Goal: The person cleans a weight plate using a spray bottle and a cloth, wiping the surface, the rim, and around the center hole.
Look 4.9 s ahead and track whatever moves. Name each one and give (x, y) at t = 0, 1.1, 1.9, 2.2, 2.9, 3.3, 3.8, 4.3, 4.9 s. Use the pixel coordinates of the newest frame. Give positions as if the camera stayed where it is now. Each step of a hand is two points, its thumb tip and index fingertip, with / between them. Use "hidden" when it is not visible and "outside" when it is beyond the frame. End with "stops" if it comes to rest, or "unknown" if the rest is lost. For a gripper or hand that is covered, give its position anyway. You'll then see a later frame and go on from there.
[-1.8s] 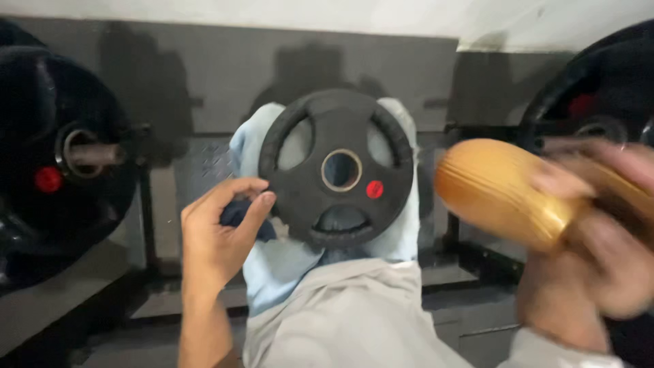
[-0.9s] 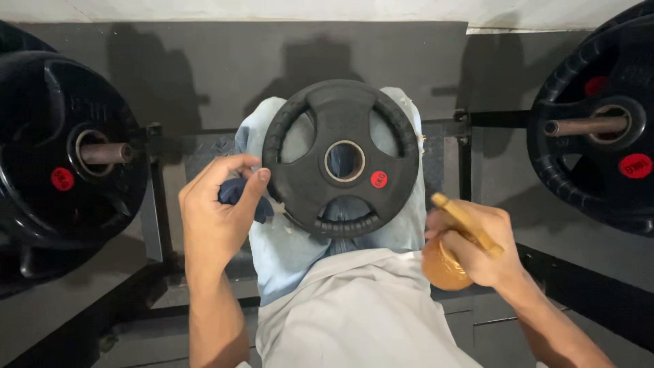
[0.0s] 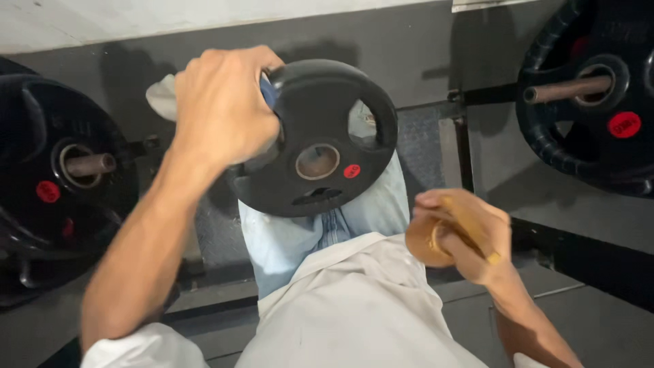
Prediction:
black 5 kg weight plate: (317, 148) (327, 171) (309, 141) (305, 136) stops
gold spray bottle: (445, 235) (437, 251) (487, 209) (430, 218) (404, 237) (401, 229) (421, 216) (404, 231) (401, 243)
grey and blue cloth: (169, 97) (173, 154) (239, 128) (187, 130) (275, 151) (254, 134) (208, 144) (274, 153) (291, 159)
left hand: (250, 111)/(278, 81) (269, 155)/(283, 122) (261, 107)/(262, 73) (209, 91)/(199, 74) (355, 184)/(356, 187) (348, 178)/(351, 153) (302, 153)/(314, 138) (359, 191)/(364, 180) (366, 209)/(364, 210)
right hand: (449, 231)/(426, 204) (426, 238)/(447, 254) (561, 176)/(564, 176) (421, 189)/(405, 176) (387, 219)/(361, 217) (384, 206)/(361, 206) (398, 197)/(405, 209) (388, 218)/(363, 212) (384, 232)/(372, 238)

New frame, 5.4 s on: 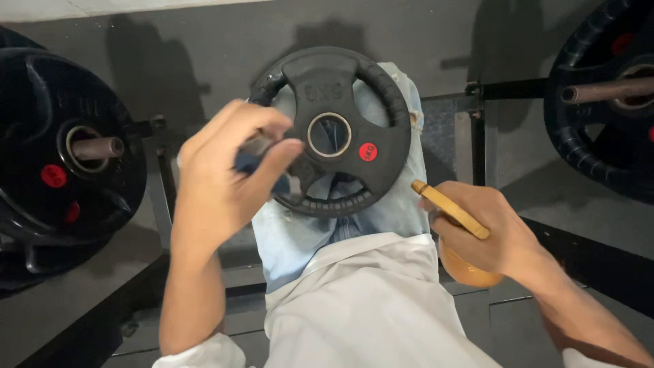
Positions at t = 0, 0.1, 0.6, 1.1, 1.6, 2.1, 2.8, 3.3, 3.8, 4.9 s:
gold spray bottle: (463, 237) (458, 242) (305, 231) (329, 229) (299, 211) (290, 209) (287, 220) (275, 230) (248, 232) (262, 226)
grey and blue cloth: (261, 166) (260, 188) (259, 208) (323, 139) (375, 82) (314, 122) (293, 101) (264, 65) (442, 70) (373, 165)
left hand: (301, 146)/(292, 137) (296, 171)/(299, 149) (342, 237)/(326, 199) (325, 253)/(305, 181) (334, 182)/(311, 192) (318, 165)/(313, 182) (311, 174)/(313, 183) (293, 192)/(304, 196) (278, 204)/(257, 220) (281, 209)/(279, 190)
right hand: (439, 220)/(443, 231) (436, 222)/(441, 233) (315, 308)/(320, 205) (358, 229)/(351, 204) (369, 109)/(386, 71) (318, 148)/(301, 133) (321, 103)/(282, 87) (301, 99)/(259, 86) (427, 72)/(428, 50) (369, 168)/(360, 165)

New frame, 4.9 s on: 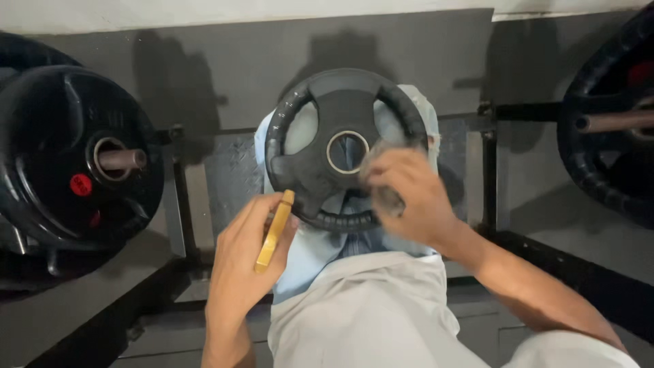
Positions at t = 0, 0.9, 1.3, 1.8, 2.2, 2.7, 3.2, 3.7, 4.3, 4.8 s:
gold spray bottle: (272, 240) (269, 243) (264, 234) (234, 240) (236, 248) (237, 259) (232, 253) (232, 237) (281, 209) (288, 204)
grey and blue cloth: (382, 184) (432, 147) (378, 128) (320, 196) (285, 183) (263, 104) (275, 157) (326, 199) (409, 151) (350, 206)
left hand: (291, 224)/(289, 205) (299, 231)/(277, 238) (285, 210)/(282, 205) (246, 207)/(247, 199) (246, 212)/(250, 205) (253, 226)/(253, 215) (249, 226)/(248, 218) (251, 215)/(249, 204) (302, 199)/(301, 187) (307, 190)/(302, 185)
right hand: (379, 186)/(370, 183) (410, 158)/(414, 131) (338, 164)/(322, 144) (302, 227)/(302, 225) (302, 203)/(277, 202) (292, 135)/(264, 126) (258, 187)/(257, 190) (311, 238)/(302, 232) (405, 160)/(400, 159) (358, 204)/(344, 201)

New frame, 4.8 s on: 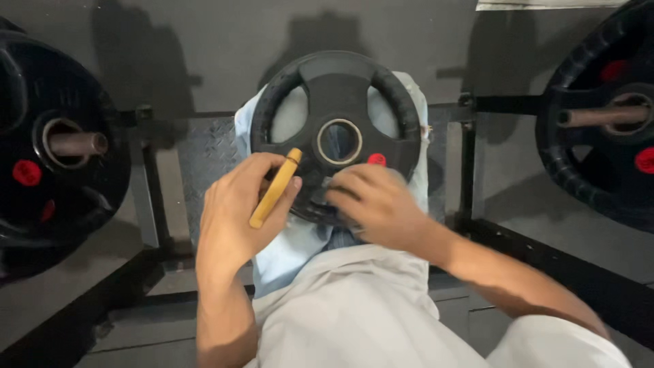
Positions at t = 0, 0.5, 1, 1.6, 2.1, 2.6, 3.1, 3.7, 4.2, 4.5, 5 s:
gold spray bottle: (274, 194) (274, 191) (270, 185) (256, 187) (266, 191) (265, 187) (275, 184) (274, 188) (282, 186) (275, 187) (276, 189)
grey and blue cloth: (339, 196) (314, 170) (323, 179) (338, 209) (336, 198) (424, 158) (385, 41) (406, 95) (256, 103) (359, 50) (260, 90)
left hand: (295, 179)/(289, 173) (290, 176)/(283, 165) (284, 169)/(278, 162) (274, 167)/(267, 165) (281, 171)/(275, 167) (280, 168)/(270, 164) (289, 171)/(276, 159) (287, 172)/(275, 162) (294, 172)/(283, 163) stops
right hand: (347, 194)/(333, 191) (329, 176)/(303, 169) (330, 195)/(312, 202) (343, 254)/(335, 234) (318, 238)/(328, 243) (418, 146)/(416, 151) (377, 60)/(372, 51) (400, 115)/(391, 93) (247, 102)/(237, 94) (358, 52)/(346, 41) (251, 108)/(250, 97)

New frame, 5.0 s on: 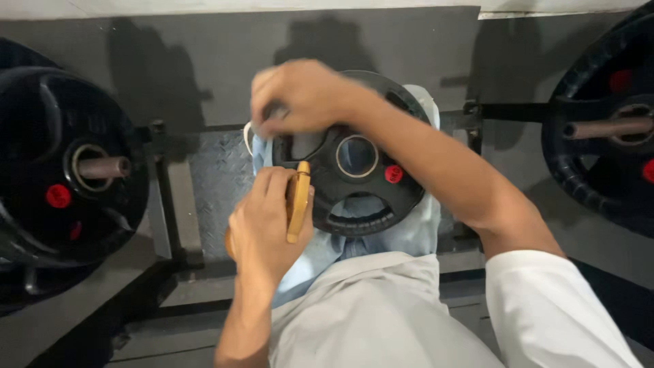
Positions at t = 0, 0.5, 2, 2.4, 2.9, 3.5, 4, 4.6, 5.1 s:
gold spray bottle: (291, 206) (285, 207) (117, 204) (175, 160) (171, 160) (164, 153) (160, 151) (159, 151) (167, 155)
grey and blue cloth: (274, 112) (358, 76) (317, 209) (361, 178) (352, 110) hidden hidden (284, 175) (383, 216)
left hand: (308, 191)/(295, 184) (301, 186)/(288, 184) (93, 163)/(89, 144) (172, 126)/(162, 132) (159, 124)/(153, 122) (149, 116)/(144, 118) (144, 112)/(133, 119) (144, 109)/(130, 121) (150, 115)/(137, 125)
right hand: (266, 129)/(265, 118) (354, 93)/(351, 81) (335, 203)/(315, 209) (370, 194)/(362, 192) (346, 129)/(337, 129) (263, 119)/(267, 120) (258, 126)/(275, 122) (276, 229)/(285, 228) (379, 249)/(372, 244)

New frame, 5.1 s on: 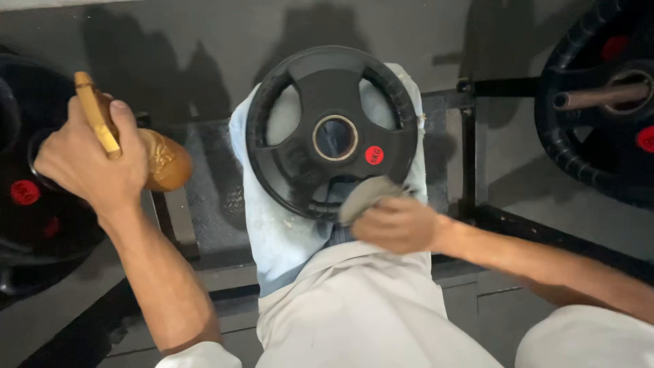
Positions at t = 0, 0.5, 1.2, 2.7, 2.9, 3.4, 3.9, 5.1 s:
grey and blue cloth: (370, 199) (399, 93) (318, 85) (326, 204) (381, 208) (318, 73) (396, 111) (375, 154)
left hand: (118, 102)/(106, 114) (118, 101)/(103, 115) (106, 94)/(93, 114) (109, 99)/(96, 123) (116, 102)/(96, 121) (110, 99)/(91, 118) (118, 99)/(98, 123) (126, 103)/(104, 119)
right hand: (367, 233)/(360, 229) (407, 87)/(402, 67) (259, 62)/(271, 70) (331, 259)/(339, 259) (376, 260)/(390, 255) (300, 33)/(290, 26) (407, 100)/(402, 83) (371, 163)/(367, 163)

